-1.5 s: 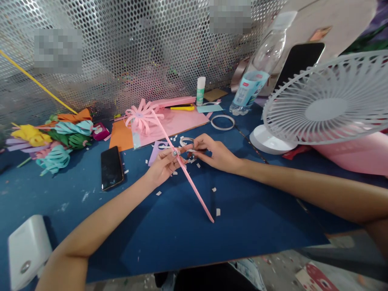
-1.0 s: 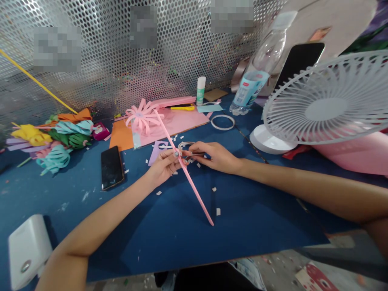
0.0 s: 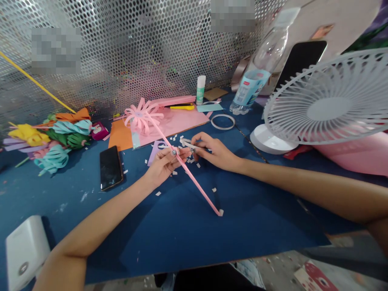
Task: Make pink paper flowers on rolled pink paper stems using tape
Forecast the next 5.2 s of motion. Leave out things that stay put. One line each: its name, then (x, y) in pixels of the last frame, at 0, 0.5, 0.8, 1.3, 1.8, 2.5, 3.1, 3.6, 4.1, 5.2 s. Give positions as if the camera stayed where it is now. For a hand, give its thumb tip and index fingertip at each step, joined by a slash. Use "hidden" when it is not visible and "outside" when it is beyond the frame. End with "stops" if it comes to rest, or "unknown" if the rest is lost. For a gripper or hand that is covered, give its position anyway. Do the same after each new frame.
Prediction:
rolled pink paper stem: (183, 164) (184, 162) (182, 160) (186, 164) (183, 165) (186, 167) (188, 169) (194, 171) (194, 170) (194, 168)
thin white tape roll: (189, 150) (191, 142) (191, 143) (190, 143) (188, 152) (189, 143) stops
left hand: (179, 151)/(177, 153) (179, 149)/(180, 149) (174, 148)/(175, 148) (180, 151)/(183, 152) (184, 160)/(186, 164) (184, 153)/(183, 156) (186, 155)/(185, 156) (191, 160)/(191, 159) stops
right hand: (195, 150)/(193, 148) (194, 149)/(198, 155) (195, 151)/(196, 156) (194, 153)/(193, 157) (193, 147)/(196, 155) (192, 150)/(193, 151) (204, 127)/(206, 134) (191, 156)/(192, 158) (193, 157)/(194, 159) (194, 156)/(194, 156)

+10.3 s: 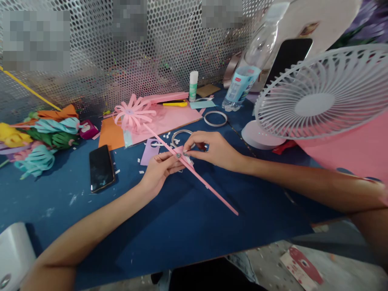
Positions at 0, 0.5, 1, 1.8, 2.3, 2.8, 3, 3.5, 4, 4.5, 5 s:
right hand: (186, 153)/(186, 152) (186, 150)/(187, 151) (185, 151)/(186, 152) (186, 151)/(186, 152) (186, 151)/(185, 151) (185, 150)/(184, 150) (185, 150)/(183, 149) (186, 151)/(179, 137) (189, 150)/(189, 151) (184, 150)/(182, 140) (183, 149)/(181, 146)

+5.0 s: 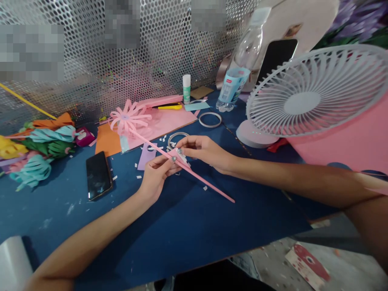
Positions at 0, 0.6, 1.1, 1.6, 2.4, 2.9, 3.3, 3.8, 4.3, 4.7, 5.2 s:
right hand: (178, 152)/(176, 149) (180, 144)/(178, 141) (178, 151)/(176, 147) (179, 153)/(179, 146) (178, 152)/(176, 149) (178, 151)/(175, 150) (178, 152)/(177, 150) (178, 154)/(179, 149) (176, 155)/(180, 149) (175, 150)/(182, 151) (179, 156)/(189, 160)

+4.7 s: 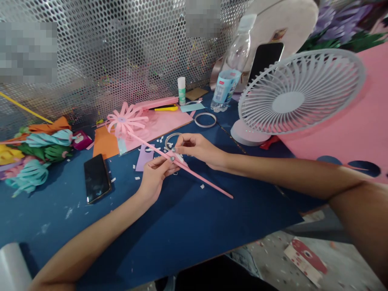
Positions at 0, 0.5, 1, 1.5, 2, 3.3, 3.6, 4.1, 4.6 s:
right hand: (172, 150)/(179, 151) (176, 156)/(186, 160) (177, 161)/(187, 164) (175, 157)/(188, 162) (178, 145)/(190, 155) (183, 160)/(185, 164) (185, 161)/(187, 165) (184, 158)/(191, 161) (182, 164)/(186, 162)

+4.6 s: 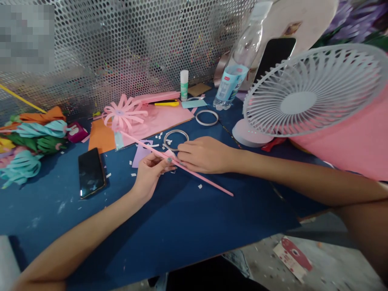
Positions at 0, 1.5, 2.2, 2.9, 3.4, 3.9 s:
right hand: (180, 163)/(185, 160) (188, 143)/(191, 149) (185, 144)/(176, 147) (178, 170)/(183, 175) (176, 162)/(190, 172) (180, 159)/(197, 164)

